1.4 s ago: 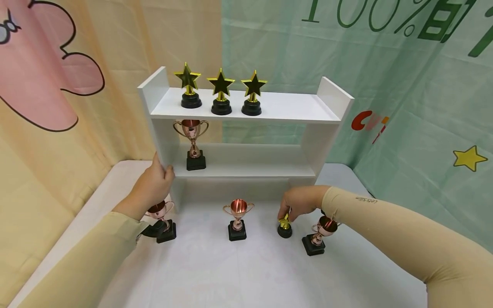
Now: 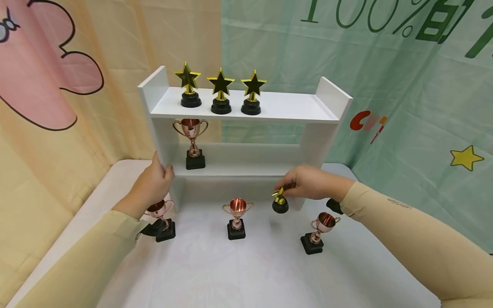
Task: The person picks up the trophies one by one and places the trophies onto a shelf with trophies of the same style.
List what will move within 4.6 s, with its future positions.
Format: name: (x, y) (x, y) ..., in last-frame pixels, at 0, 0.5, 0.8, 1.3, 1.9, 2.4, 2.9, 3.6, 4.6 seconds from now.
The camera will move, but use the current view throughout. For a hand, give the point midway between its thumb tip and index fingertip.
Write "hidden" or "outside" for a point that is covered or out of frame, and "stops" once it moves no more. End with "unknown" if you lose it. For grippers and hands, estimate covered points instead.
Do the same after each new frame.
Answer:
gold star trophy: (280, 201) (281, 194) (282, 187) (287, 171) (290, 159) (293, 150) (300, 129) (299, 100) (291, 97)
right hand: (278, 195) (281, 186) (284, 178) (290, 161) (295, 148) (299, 138) (306, 115) (306, 83) (294, 80)

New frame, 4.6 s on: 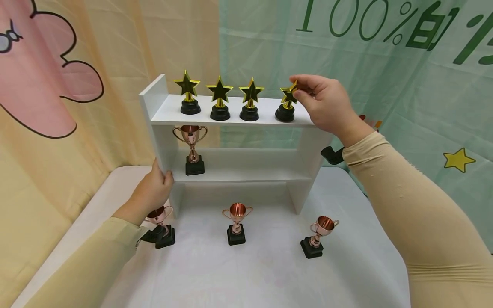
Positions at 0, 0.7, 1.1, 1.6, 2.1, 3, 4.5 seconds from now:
right hand: (290, 86) (284, 85) (283, 85) (282, 86) (282, 86) (283, 84) (309, 206)

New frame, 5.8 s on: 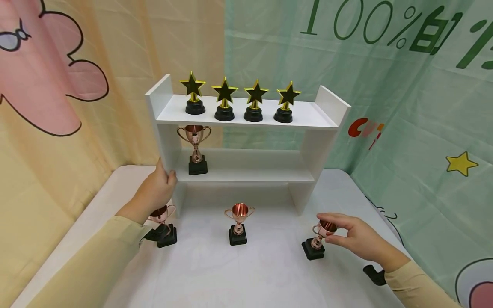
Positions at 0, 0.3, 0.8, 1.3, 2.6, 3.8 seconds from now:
copper cup trophy: (319, 238) (319, 238) (319, 238) (319, 238) (314, 227) (287, 179)
right hand: (321, 230) (320, 230) (319, 229) (319, 229) (316, 217) (290, 166)

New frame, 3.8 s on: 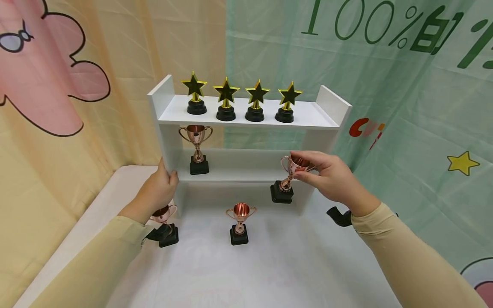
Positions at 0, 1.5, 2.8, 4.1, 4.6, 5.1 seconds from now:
copper cup trophy: (289, 179) (262, 163) (240, 158) (229, 156) stops
right hand: (292, 166) (260, 149) (236, 144) (222, 141) stops

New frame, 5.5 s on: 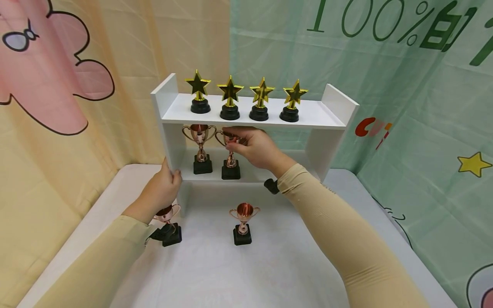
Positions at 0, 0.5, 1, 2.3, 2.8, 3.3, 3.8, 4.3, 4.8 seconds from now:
right hand: (222, 138) (221, 138) (222, 138) (223, 137) (228, 137) (241, 143) (247, 181) (239, 213) (237, 216)

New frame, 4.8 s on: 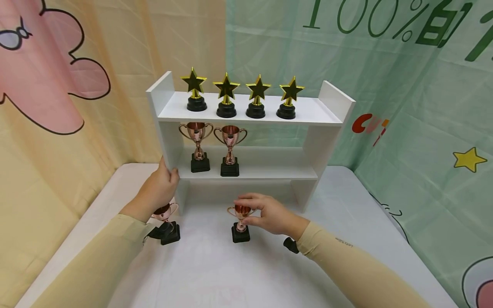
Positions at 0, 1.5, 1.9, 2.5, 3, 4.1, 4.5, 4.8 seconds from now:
copper cup trophy: (241, 221) (241, 221) (242, 221) (242, 222) (243, 218) (251, 209) (255, 200) (258, 188)
right hand: (235, 214) (236, 214) (236, 215) (236, 214) (238, 209) (247, 197) (253, 188) (257, 176)

